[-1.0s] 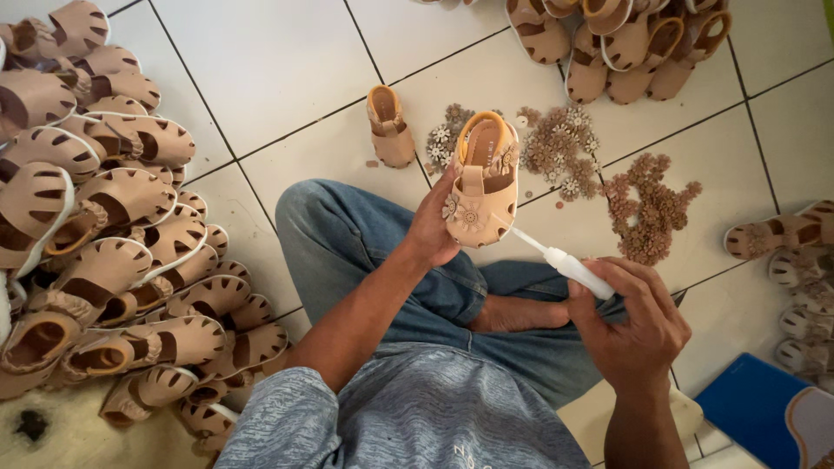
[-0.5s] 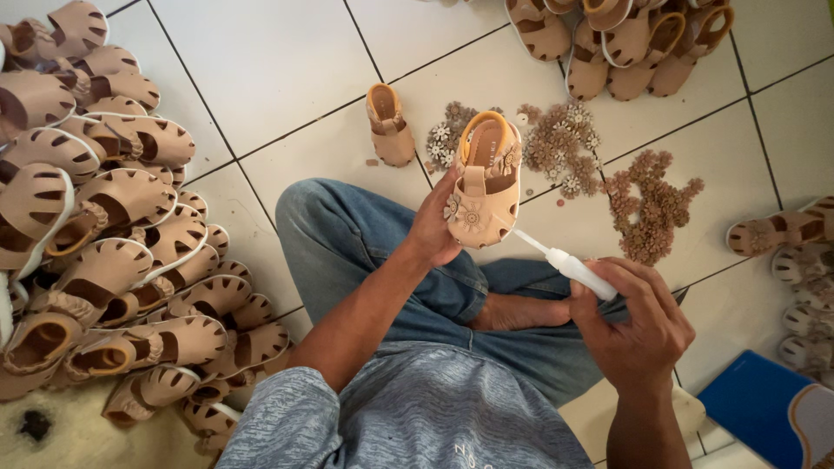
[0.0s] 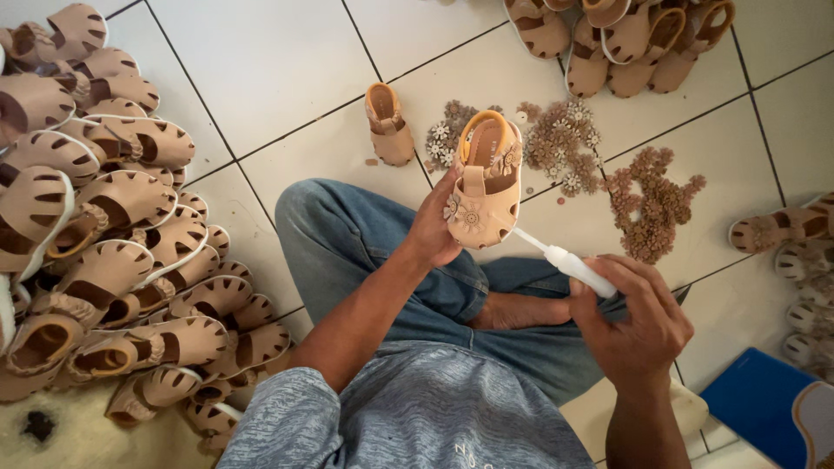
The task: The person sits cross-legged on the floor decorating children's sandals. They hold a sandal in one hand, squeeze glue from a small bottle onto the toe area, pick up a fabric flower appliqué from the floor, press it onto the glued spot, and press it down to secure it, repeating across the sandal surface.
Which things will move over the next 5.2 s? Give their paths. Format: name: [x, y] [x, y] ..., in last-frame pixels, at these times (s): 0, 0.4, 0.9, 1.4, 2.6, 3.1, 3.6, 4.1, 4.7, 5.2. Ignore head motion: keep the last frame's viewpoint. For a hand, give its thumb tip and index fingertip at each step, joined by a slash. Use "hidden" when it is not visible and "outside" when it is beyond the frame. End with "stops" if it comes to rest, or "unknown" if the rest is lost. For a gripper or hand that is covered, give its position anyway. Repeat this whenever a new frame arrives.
tan child's sandal with flowers: [485, 182] [482, 183] [477, 180] [433, 181] [444, 193] [488, 195] [503, 198] [504, 200] [505, 201] [503, 216]
small white glue bottle: [579, 270] [581, 271] [576, 274] [613, 205] hidden hidden hidden hidden hidden hidden
tan fabric flower appliqué: hidden hidden hidden hidden [637, 229] [567, 243] [527, 233] [519, 235] [515, 236] [505, 252]
left hand: [454, 168]/[488, 164] [452, 170]/[485, 163] [447, 170]/[482, 166] [410, 172]/[443, 162] [423, 180]/[450, 176] [461, 186]/[491, 184] [471, 180]/[508, 182] [471, 177]/[510, 184] [471, 179]/[505, 181] [480, 186]/[511, 195]
right hand: [580, 275]/[601, 264] [582, 274]/[600, 264] [581, 281]/[602, 266] [608, 206]/[620, 205] [644, 214]/[654, 214] [577, 250]/[568, 248] [543, 236]/[533, 239] [527, 239]/[526, 242] [523, 238]/[524, 240] [537, 248]/[539, 255]

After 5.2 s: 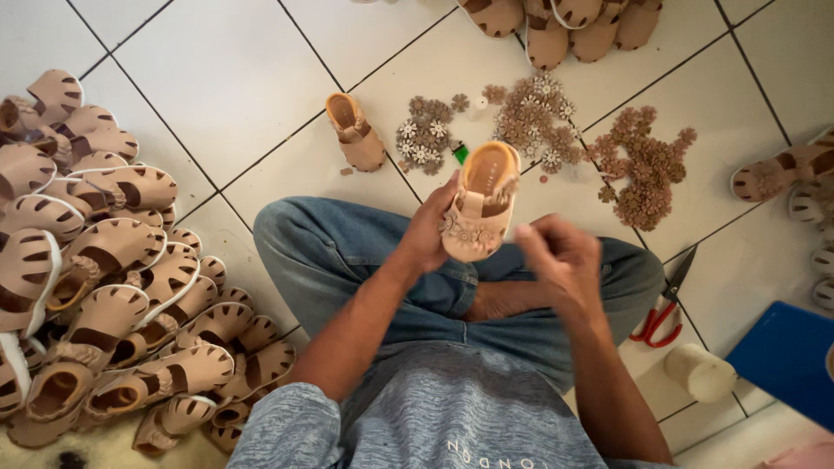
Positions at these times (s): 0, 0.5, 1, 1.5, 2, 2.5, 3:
tan child's sandal with flowers: [481, 203] [486, 224] [490, 237] [484, 239] [475, 222] [462, 187] [472, 208]
tan fabric flower appliqué: [489, 240] [477, 252] [474, 267] [471, 267] [462, 251] [478, 212] [484, 235]
left hand: [453, 177]/[487, 181] [471, 186]/[497, 208] [477, 203]/[506, 218] [474, 204]/[504, 227] [458, 187]/[493, 209] [428, 166]/[471, 163] [443, 182]/[484, 190]
right hand: [517, 231]/[521, 237] [489, 263]/[493, 252] [485, 277]/[480, 270] [477, 275]/[482, 276] [482, 258]/[482, 244] [488, 256]/[490, 228] [506, 231]/[511, 197]

